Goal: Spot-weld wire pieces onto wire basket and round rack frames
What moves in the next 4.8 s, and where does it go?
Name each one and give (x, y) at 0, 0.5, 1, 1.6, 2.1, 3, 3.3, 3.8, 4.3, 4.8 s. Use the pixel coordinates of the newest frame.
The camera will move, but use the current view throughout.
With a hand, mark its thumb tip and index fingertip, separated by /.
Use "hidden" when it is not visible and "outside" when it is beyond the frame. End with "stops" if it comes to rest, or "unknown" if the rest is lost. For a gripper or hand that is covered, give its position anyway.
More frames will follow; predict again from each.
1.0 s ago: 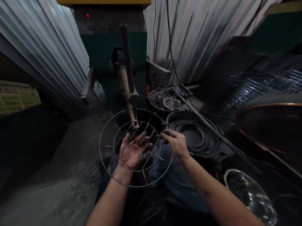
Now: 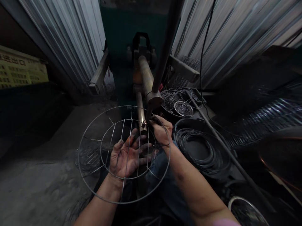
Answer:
round wire rack: (126, 151) (125, 151) (125, 149) (126, 149) (119, 138) (120, 136) (119, 137) (120, 145) (120, 137) (121, 138)
left hand: (124, 139)/(136, 130) (123, 138)/(136, 129) (123, 136)/(137, 126) (126, 139)/(133, 127) (118, 129)/(124, 118) (119, 129)/(126, 118) (123, 131)/(131, 121) (122, 136)/(126, 123) (120, 127)/(122, 118) (123, 128)/(123, 119)
right hand: (150, 120)/(148, 122) (150, 119)/(147, 119) (149, 117)/(148, 117) (159, 135)/(159, 130) (152, 120)/(153, 118) (152, 122)/(153, 118) (157, 140)/(157, 136) (156, 127)/(155, 126) (153, 119)/(150, 119) (152, 118)/(150, 119)

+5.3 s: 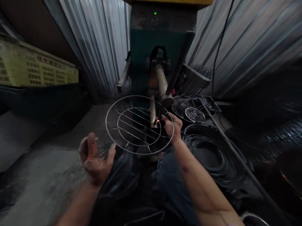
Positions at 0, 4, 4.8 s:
round wire rack: hidden (109, 135) (143, 170)
left hand: (116, 149)/(97, 134) (96, 140)/(96, 147) (120, 169)/(117, 150)
right hand: (163, 116)/(162, 118) (180, 148)/(178, 147) (172, 162)/(177, 148)

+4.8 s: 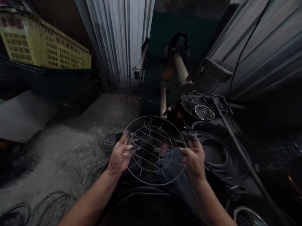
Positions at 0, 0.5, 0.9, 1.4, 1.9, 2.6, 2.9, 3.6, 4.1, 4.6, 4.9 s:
round wire rack: (152, 149) (150, 153) (154, 149) (166, 134) (166, 128) (156, 128) (158, 129) (153, 126) (152, 124) stops
left hand: (132, 145)/(129, 130) (126, 149)/(124, 130) (132, 128)/(137, 119) (139, 100)/(150, 105) (140, 105)/(156, 105) (140, 113)/(158, 111) (145, 111)/(160, 111) (146, 109)/(157, 108) stops
right hand: (181, 146)/(187, 134) (176, 142)/(178, 138) (183, 137)/(182, 134) (197, 128)/(193, 128) (200, 122)/(200, 123) (193, 128)/(190, 129) (182, 111)/(185, 108) (174, 105)/(175, 104) (173, 103)/(172, 102) (173, 102)/(173, 101) (175, 104)/(175, 102)

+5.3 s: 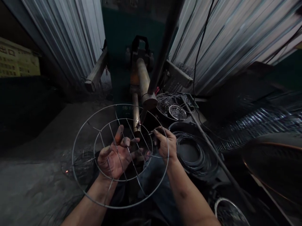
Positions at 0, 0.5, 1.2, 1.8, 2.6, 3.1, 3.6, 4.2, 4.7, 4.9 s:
round wire rack: (122, 153) (118, 142) (121, 147) (119, 146) (122, 145) (122, 143) (128, 150) (122, 159) (118, 153) (117, 153)
left hand: (109, 146)/(122, 127) (108, 136)/(115, 120) (116, 155)/(120, 130) (125, 157)/(116, 136) (129, 163)/(120, 135) (114, 130)/(135, 132) (115, 136)/(140, 135) (117, 149)/(133, 137) (113, 145)/(127, 132) (112, 145)/(126, 132)
right hand: (154, 130)/(155, 130) (145, 117)/(146, 118) (154, 128)/(154, 127) (144, 117)/(142, 115) (145, 120)/(146, 115) (154, 145)/(158, 137) (153, 128)/(155, 126) (151, 137)/(152, 133) (146, 123)/(147, 123) (146, 123)/(147, 122)

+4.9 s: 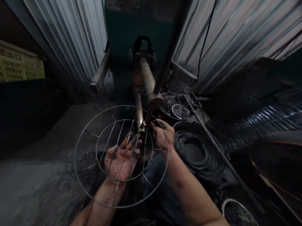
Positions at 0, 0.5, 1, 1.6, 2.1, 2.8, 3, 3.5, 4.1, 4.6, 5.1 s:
round wire rack: (123, 153) (123, 147) (124, 147) (124, 148) (122, 138) (121, 134) (122, 140) (125, 150) (129, 151) (129, 148) (144, 167)
left hand: (118, 146)/(131, 132) (119, 140)/(131, 129) (120, 140)/(131, 130) (126, 147)/(132, 130) (125, 136)/(128, 124) (116, 129)/(132, 122) (125, 140)/(134, 123) (136, 147)/(127, 128) (141, 146)/(128, 130) (139, 150)/(130, 130) (106, 175)/(91, 159)
right hand: (151, 123)/(152, 122) (150, 118)/(151, 119) (151, 118)/(152, 118) (157, 135)/(158, 132) (151, 123)/(152, 123) (151, 132)/(153, 126) (154, 145)/(156, 142) (148, 119)/(149, 119) (146, 116)/(147, 116) (163, 137)/(164, 134) (162, 141)/(166, 140)

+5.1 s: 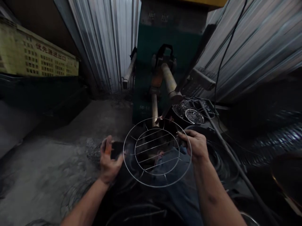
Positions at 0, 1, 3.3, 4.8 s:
round wire rack: (158, 152) (162, 158) hidden hidden
round wire rack: hidden hidden (92, 134) (174, 158)
left hand: (125, 153)/(116, 137) (135, 167)/(136, 152) (64, 140)/(68, 140) (143, 160)/(146, 147)
right hand: (177, 132)/(180, 133) (181, 154)/(187, 150) unknown

